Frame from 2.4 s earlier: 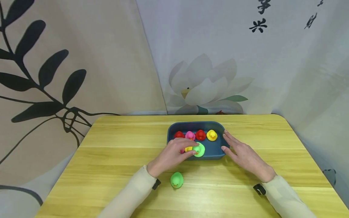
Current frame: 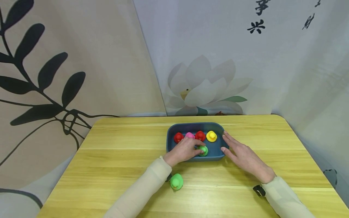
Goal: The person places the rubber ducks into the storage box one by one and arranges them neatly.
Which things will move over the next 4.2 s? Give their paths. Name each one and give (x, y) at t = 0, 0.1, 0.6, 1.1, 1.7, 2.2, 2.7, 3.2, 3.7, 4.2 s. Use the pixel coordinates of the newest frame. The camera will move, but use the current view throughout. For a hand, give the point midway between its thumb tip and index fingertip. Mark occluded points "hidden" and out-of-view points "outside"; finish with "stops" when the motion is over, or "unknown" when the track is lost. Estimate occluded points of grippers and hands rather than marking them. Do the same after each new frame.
green rubber duck: (177, 182) (177, 182) (177, 182) (177, 182) (177, 182) (177, 182) (177, 182) (177, 182) (177, 182) (184, 176)
left hand: (201, 150) (201, 149) (196, 146) (188, 155) (183, 171) (180, 179) (177, 183) (176, 188) (175, 187) (182, 180)

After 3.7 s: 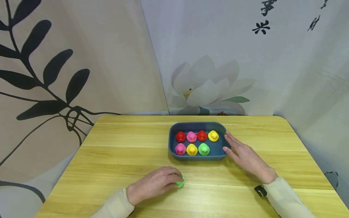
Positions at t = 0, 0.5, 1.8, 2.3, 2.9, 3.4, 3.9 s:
green rubber duck: (179, 180) (186, 175) (208, 149) (215, 146) (217, 146) stops
left hand: (177, 185) (184, 178) (207, 150) (215, 146) (218, 146) stops

